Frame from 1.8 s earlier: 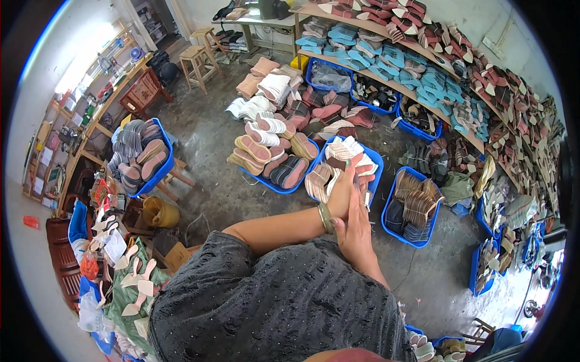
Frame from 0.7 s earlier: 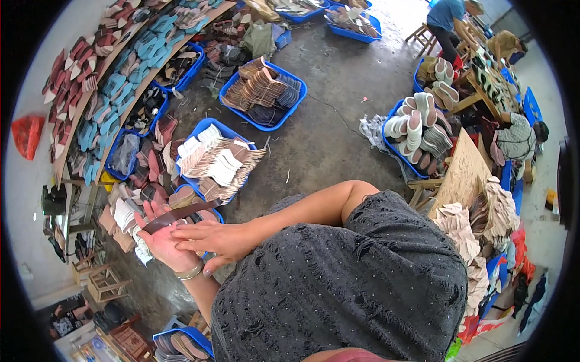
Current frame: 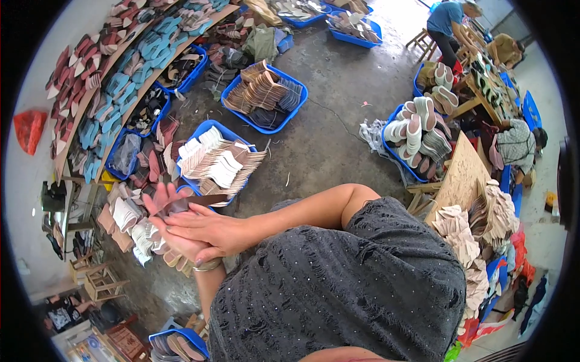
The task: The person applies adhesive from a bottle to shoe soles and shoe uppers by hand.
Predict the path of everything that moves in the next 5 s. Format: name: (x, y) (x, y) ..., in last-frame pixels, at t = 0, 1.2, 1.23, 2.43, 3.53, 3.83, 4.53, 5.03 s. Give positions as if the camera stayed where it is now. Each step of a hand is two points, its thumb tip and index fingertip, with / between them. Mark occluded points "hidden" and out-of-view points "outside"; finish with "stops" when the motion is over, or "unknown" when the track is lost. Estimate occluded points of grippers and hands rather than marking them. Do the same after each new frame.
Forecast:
dark brown flat strip: (186, 204) (150, 287) (149, 292) (163, 342) (149, 299) (154, 310) (146, 302) (193, 337)
left hand: (148, 224)/(147, 197) (137, 298)/(131, 280) (138, 302)/(132, 285) (161, 350)/(152, 338) (149, 317)/(143, 309) (152, 327)/(147, 318) (139, 314)/(136, 302) (192, 339)/(192, 334)
right hand: (204, 268)/(172, 231) (197, 316)/(160, 313) (195, 320)/(159, 317) (197, 350)/(173, 356) (160, 303)/(147, 319) (164, 310)/(149, 324) (155, 320)/(141, 323) (180, 246)/(180, 243)

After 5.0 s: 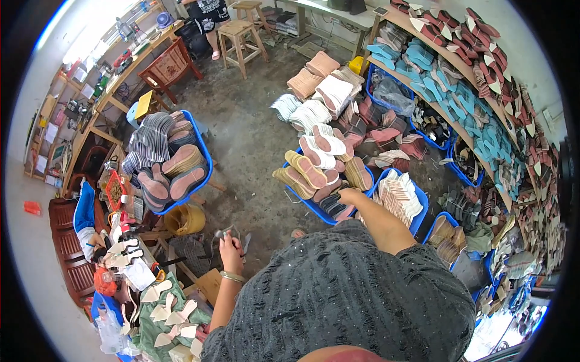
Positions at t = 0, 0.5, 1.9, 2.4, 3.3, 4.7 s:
dark brown flat strip: (230, 233) (262, 216) (215, 234) (216, 245) (243, 261) (249, 247)
left hand: (228, 233)/(233, 231) (266, 226)/(271, 221) (217, 242)/(219, 246) (218, 250)/(218, 252) (244, 261)/(246, 263) (249, 252)/(251, 255)
right hand: (337, 204)/(337, 200) (303, 229)/(295, 219) (301, 225)/(296, 219) (297, 234)/(292, 228) (308, 218)/(300, 214) (299, 234)/(293, 229)

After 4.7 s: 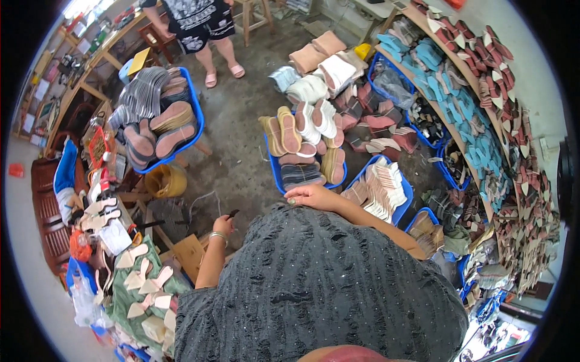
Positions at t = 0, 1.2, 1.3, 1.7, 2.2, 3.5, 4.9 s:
dark brown flat strip: (232, 214) (253, 281) (255, 286) (285, 246) (301, 251) (319, 250) (359, 198)
left hand: (232, 220)/(233, 224) (251, 289)/(251, 289) (256, 289)/(255, 289) (288, 248)/(289, 245) (327, 286)/(330, 284) (304, 317)/(305, 312) (337, 270)/(329, 284)
right hand: (293, 202)/(287, 197) (331, 169)/(326, 156) (334, 173)/(327, 156) (307, 219)/(303, 222) (281, 193)/(273, 194) (348, 139)/(337, 131) (387, 100)/(381, 104)

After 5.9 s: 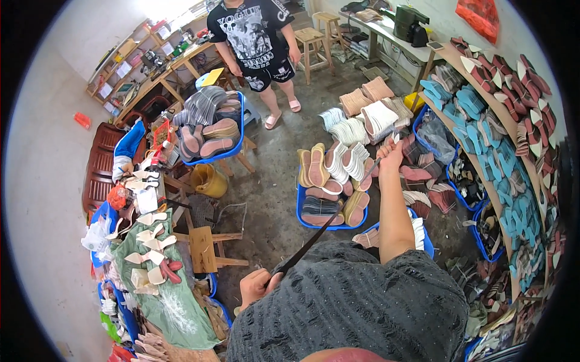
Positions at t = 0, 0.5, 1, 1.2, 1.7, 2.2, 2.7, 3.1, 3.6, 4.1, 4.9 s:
dark brown flat strip: (330, 221) (315, 221) (266, 256) (275, 254) (249, 307) (271, 324) (275, 323) (277, 322) (283, 324) (282, 320) (277, 321)
left hand: (279, 276)/(265, 285) (270, 277)/(260, 288) (273, 274)/(253, 253) (261, 277)/(258, 267) (253, 305)/(260, 308) (263, 329)/(267, 329) (270, 334)/(276, 336) (272, 335)/(277, 335) (277, 336)/(282, 336) (272, 333)/(277, 333) (272, 331)/(277, 332)
right hand: (402, 140)/(390, 141) (385, 131)/(373, 132) (232, 240)/(233, 246) (214, 271)/(217, 276) (259, 269)/(255, 265) (306, 293)/(307, 286) (321, 314)/(322, 312) (330, 318)/(330, 316) (327, 314)/(329, 312) (327, 315)/(329, 314) (320, 311)/(323, 309)

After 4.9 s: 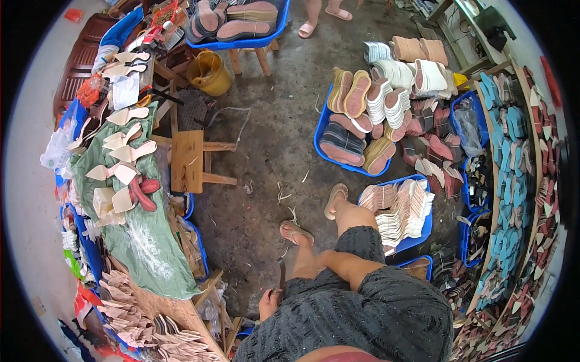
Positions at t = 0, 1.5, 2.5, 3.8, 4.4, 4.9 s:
dark brown flat strip: (282, 277) hidden (241, 247) (219, 283) (195, 168) (291, 102)
left hand: (274, 290)/(279, 291) (325, 260)/(323, 262) (244, 245)/(250, 248) (199, 273)/(209, 266) (149, 163)/(178, 155) (190, 74)/(239, 71)
right hand: (317, 262)/(319, 260) (350, 211)/(354, 202) (322, 204)/(325, 197) (233, 297)/(212, 273) (207, 263)/(178, 202) (249, 173)/(241, 97)

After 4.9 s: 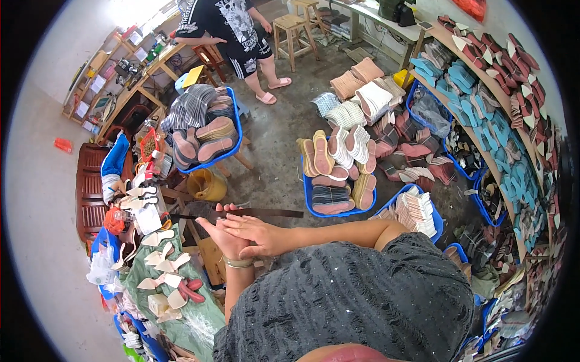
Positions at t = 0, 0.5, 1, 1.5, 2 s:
dark brown flat strip: (254, 213) (231, 181) (205, 143) (180, 134) (190, 137)
left hand: (198, 219)/(220, 208) (195, 183)/(219, 173) (171, 142)/(188, 138) (163, 133)/(179, 128) (166, 138)/(180, 132)
right hand: (243, 259)/(226, 227) (221, 224)/(212, 188) (183, 181)/(181, 150) (171, 163)/(175, 141) (170, 162)/(171, 144)

